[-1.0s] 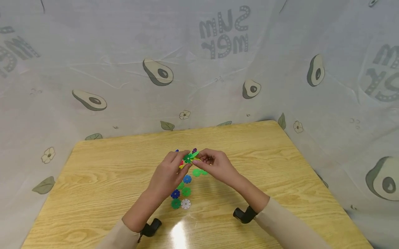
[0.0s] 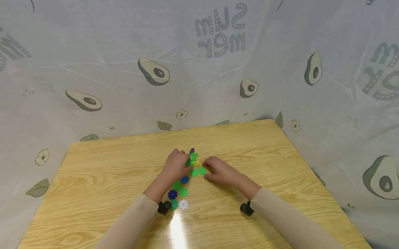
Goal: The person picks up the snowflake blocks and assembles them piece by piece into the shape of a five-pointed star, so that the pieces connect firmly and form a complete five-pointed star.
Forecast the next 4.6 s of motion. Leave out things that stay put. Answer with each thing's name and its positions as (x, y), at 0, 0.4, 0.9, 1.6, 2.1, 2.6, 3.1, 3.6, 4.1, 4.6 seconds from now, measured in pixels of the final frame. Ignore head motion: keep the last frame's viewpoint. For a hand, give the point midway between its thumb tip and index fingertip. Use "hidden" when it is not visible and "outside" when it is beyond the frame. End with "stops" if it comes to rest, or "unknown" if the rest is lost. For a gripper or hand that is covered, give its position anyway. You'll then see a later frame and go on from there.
light green snowflake block: (203, 171) (203, 171) (204, 174) (215, 174) (216, 175) (218, 173) (214, 169) (210, 169) (204, 169) (192, 166)
light green snowflake block: (195, 173) (195, 173) (195, 173) (195, 173) (195, 173) (196, 175) (201, 167) (201, 169) (196, 169) (186, 166)
left hand: (194, 166) (194, 167) (195, 168) (197, 176) (199, 176) (200, 174) (204, 166) (204, 167) (200, 169) (189, 165)
right hand: (207, 171) (206, 172) (206, 176) (218, 177) (218, 177) (220, 174) (216, 170) (213, 170) (207, 170) (196, 167)

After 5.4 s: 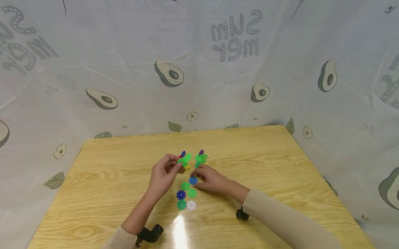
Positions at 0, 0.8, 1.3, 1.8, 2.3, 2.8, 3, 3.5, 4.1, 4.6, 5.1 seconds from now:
light green snowflake block: (186, 158) (189, 158) (197, 160) (198, 161) (198, 163) (197, 163) (196, 161) (184, 157) (184, 158) (191, 159) (193, 160)
light green snowflake block: (183, 163) (186, 163) (192, 165) (194, 166) (193, 168) (192, 168) (192, 166) (181, 161) (182, 161) (186, 163) (189, 165)
light blue snowflake block: (193, 181) (198, 173) (204, 164) (203, 167) (202, 169) (199, 169) (199, 166) (188, 158) (190, 158) (194, 163) (196, 164)
light green snowflake block: (192, 193) (192, 193) (192, 193) (192, 193) (192, 193) (192, 193) (192, 193) (192, 193) (190, 194) (206, 170) (207, 164)
left hand: (185, 163) (188, 163) (194, 165) (195, 165) (195, 166) (195, 166) (194, 164) (183, 161) (184, 161) (189, 162) (192, 163)
right hand: (196, 181) (200, 175) (206, 166) (204, 169) (203, 172) (203, 173) (201, 168) (199, 190) (192, 195) (207, 171) (209, 165)

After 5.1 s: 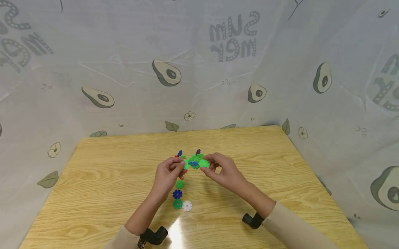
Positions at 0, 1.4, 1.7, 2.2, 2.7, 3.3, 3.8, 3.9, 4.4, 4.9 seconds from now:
light green snowflake block: (191, 160) (189, 161) (189, 162) (191, 160) (187, 162) (175, 161) stops
light green snowflake block: (186, 165) (185, 167) (185, 167) (186, 165) (182, 168) (171, 166) (164, 166) (164, 166) (165, 166) (167, 167)
light blue snowflake block: (193, 164) (191, 166) (192, 166) (193, 164) (192, 167) (180, 165) (178, 165) stops
light green snowflake block: (204, 164) (199, 164) (199, 165) (200, 163) (199, 166) (187, 162) (180, 161) stops
left hand: (189, 163) (187, 165) (188, 165) (188, 164) (193, 160) (187, 158) (180, 157) (180, 157) (181, 158) (184, 161)

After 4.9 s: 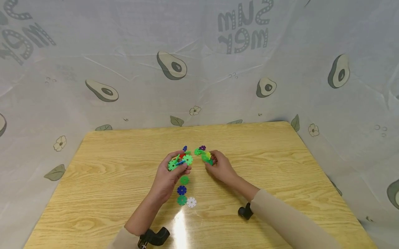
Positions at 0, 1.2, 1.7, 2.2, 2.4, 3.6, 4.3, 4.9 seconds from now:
green and yellow snowflake block cluster: (208, 158) (206, 164) (205, 164) (205, 164) (205, 164) (199, 170) (199, 168) (197, 166)
light green snowflake block: (172, 165) (179, 166) (179, 166) (178, 168) (178, 168) (173, 165) (173, 157) (173, 151)
light blue snowflake block: (181, 163) (188, 164) (188, 165) (187, 166) (186, 166) (181, 165) (181, 158) (180, 153)
left hand: (189, 158) (197, 159) (196, 160) (195, 160) (195, 160) (188, 157) (188, 158) (197, 161)
right hand: (211, 158) (210, 165) (208, 163) (207, 163) (206, 164) (203, 169) (201, 168) (199, 166)

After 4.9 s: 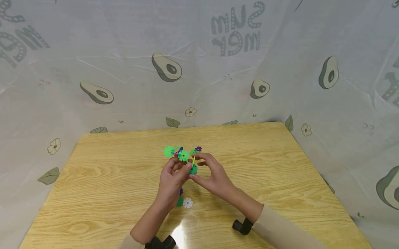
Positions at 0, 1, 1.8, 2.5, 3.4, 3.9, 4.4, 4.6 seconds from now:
green and yellow snowflake block cluster: (193, 167) (181, 165) (185, 168) (193, 173) (193, 174) (188, 170) (178, 167) (174, 167)
light green snowflake block: hidden (167, 145) (172, 146) (186, 151) (187, 150) (186, 146) (179, 144) (175, 143)
light green snowflake block: (169, 151) (159, 148) (164, 148) (178, 151) (179, 149) (178, 144) (172, 142) (167, 141)
light blue snowflake block: (176, 154) (166, 150) (171, 153) (183, 156) (184, 156) (181, 150) (175, 148) (170, 148)
light green snowflake block: (183, 156) (173, 154) (178, 156) (189, 160) (190, 160) (186, 156) (179, 154) (174, 154)
white snowflake block: (188, 203) (188, 203) (201, 174) (204, 162) (200, 165) (196, 162) (189, 160) (183, 159)
left hand: (193, 161) (183, 160) (187, 163) (195, 168) (197, 168) (193, 161) (186, 158) (181, 158)
right hand: (195, 166) (191, 204) (204, 176) (207, 163) (203, 166) (200, 163) (209, 153) (207, 159)

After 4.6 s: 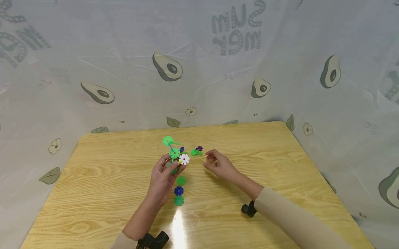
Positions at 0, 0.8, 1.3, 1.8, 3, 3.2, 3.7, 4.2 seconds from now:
light green snowflake block: (175, 143) (173, 143) (174, 143) (175, 143) (185, 144) stops
light green snowflake block: (168, 141) (166, 141) (167, 141) (169, 141) (179, 141) stops
light blue snowflake block: (171, 147) (169, 147) (171, 147) (172, 147) (182, 148) stops
light green snowflake block: (175, 154) (173, 153) (175, 154) (177, 153) (185, 154) stops
white snowflake block: (184, 159) (182, 160) (185, 158) (186, 158) (193, 161) stops
purple and green snowflake block cluster: (197, 151) (197, 147) (196, 148) (200, 150) (207, 162) stops
left hand: (181, 158) (180, 157) (182, 157) (184, 156) (192, 157) (191, 157) (193, 159) (194, 160)
right hand: (208, 159) (200, 150) (199, 146) (203, 150) (206, 161) stops

